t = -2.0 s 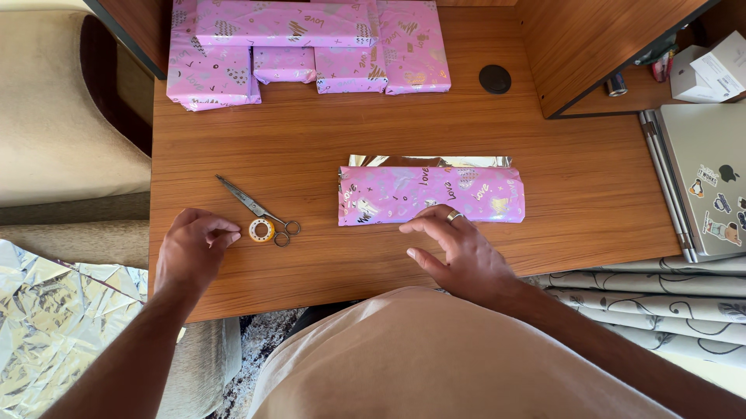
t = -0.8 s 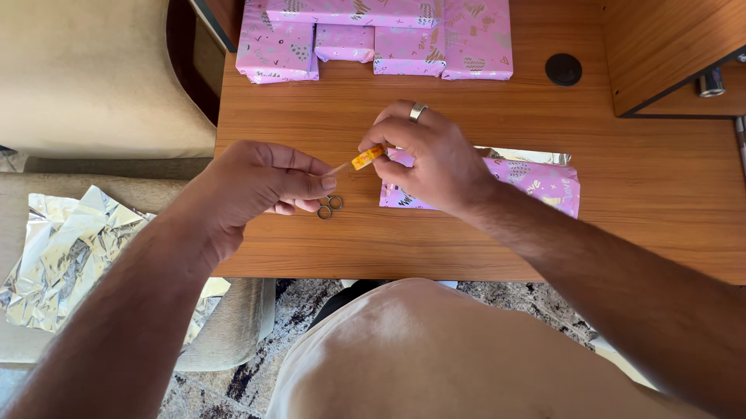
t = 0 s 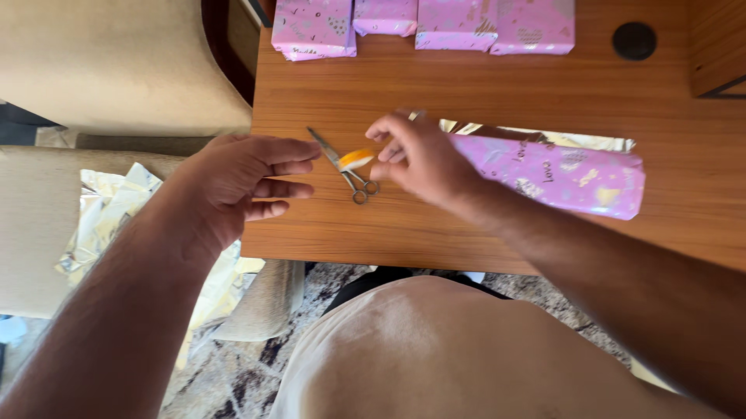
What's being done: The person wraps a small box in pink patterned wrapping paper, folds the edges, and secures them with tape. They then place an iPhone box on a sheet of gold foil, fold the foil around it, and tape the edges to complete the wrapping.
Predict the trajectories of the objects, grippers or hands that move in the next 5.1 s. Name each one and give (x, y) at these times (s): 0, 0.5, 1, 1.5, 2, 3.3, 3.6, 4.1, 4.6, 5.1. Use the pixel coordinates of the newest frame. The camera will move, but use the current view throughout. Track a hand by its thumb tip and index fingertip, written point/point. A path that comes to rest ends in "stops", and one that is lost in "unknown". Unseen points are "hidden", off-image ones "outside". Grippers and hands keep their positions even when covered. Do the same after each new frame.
small orange tape roll: (356, 159) (331, 131) (323, 137) (319, 147) (339, 137) hidden (360, 132) (361, 123) (343, 120) hidden
metal scissors: (342, 166) (335, 157) (348, 154) (358, 181) (447, 152) hidden hidden (422, 110) hidden (495, 73)
left hand: (310, 148)/(309, 156) (283, 131)/(280, 140) (289, 110)/(288, 118) (296, 103)/(295, 110) (323, 89)/(317, 96) (318, 73)/(328, 78) (319, 72)/(329, 73) (317, 71)/(342, 71) (294, 66)/(314, 73) (325, 94)/(335, 98)
right hand: (372, 175)/(376, 140) (360, 191)/(373, 164) (372, 191)/(380, 178) (371, 209)/(373, 214) (511, 151)/(385, 242) (464, 111)/(342, 180) (467, 111)/(348, 181) (427, 166)/(362, 184) (472, 157)/(369, 179) (396, 114)/(429, 77)

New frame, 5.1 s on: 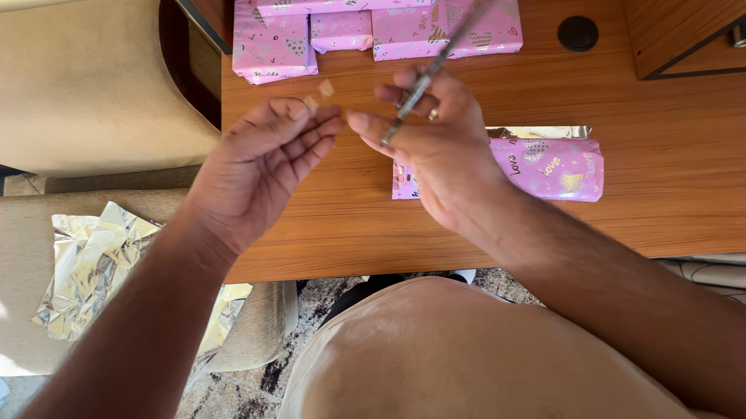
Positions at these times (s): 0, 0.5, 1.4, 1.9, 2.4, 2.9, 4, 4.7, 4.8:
small orange tape roll: hidden hidden hidden (261, 162) (277, 144) (406, 112) (490, 62) (476, 72) (476, 71)
metal scissors: (424, 81) (386, 56) (343, 89) (348, 88) (432, 53) (503, 71) outside (594, 4) (593, 3)
left hand: (295, 111)/(306, 113) (288, 122)/(309, 122) (195, 119)/(230, 116) (199, 103)/(250, 95) (217, 79)/(253, 101) (351, 64)/(369, 86) (436, 99)/(429, 92) (396, 75)/(395, 76) (397, 68)/(397, 71)
right hand: (367, 123)/(396, 84) (332, 98)/(367, 48) (353, 131)/(352, 87) (359, 123)/(357, 82) (375, 100)/(405, 71) (422, 122)/(456, 83) (500, 61)/outside (495, 66)/outside (494, 66)/outside

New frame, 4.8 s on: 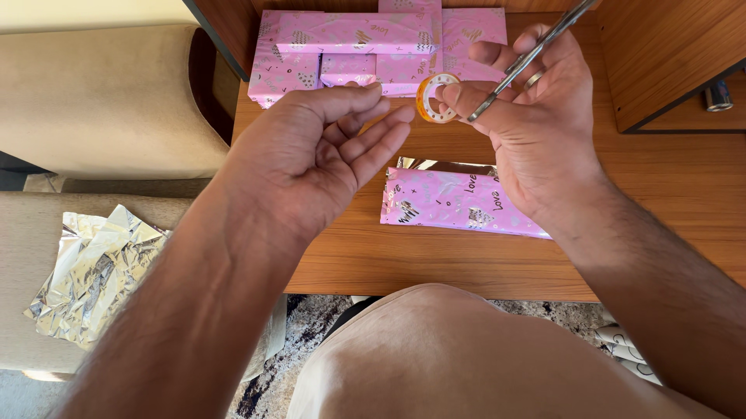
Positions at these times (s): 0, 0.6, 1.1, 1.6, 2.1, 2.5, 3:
small orange tape roll: (438, 99) (417, 138) (325, 145) (331, 135) (358, 139) (350, 135) (348, 122)
metal scissors: (534, 54) (531, 89) (423, 154) (381, 167) (383, 135) (372, 141) (504, 112)
left hand: (370, 89)/(371, 92) (367, 97)/(358, 81) (289, 101)/(283, 82) (309, 86)/(305, 85) (333, 81)/(321, 67) (326, 75)/(314, 62) (278, 74)/(282, 74)
right hand: (456, 97)/(517, 49) (447, 140)/(471, 85) (467, 160)/(376, 219) (436, 167)/(322, 242) (424, 146)/(321, 203) (404, 200)/(339, 220) (395, 180)/(420, 175)

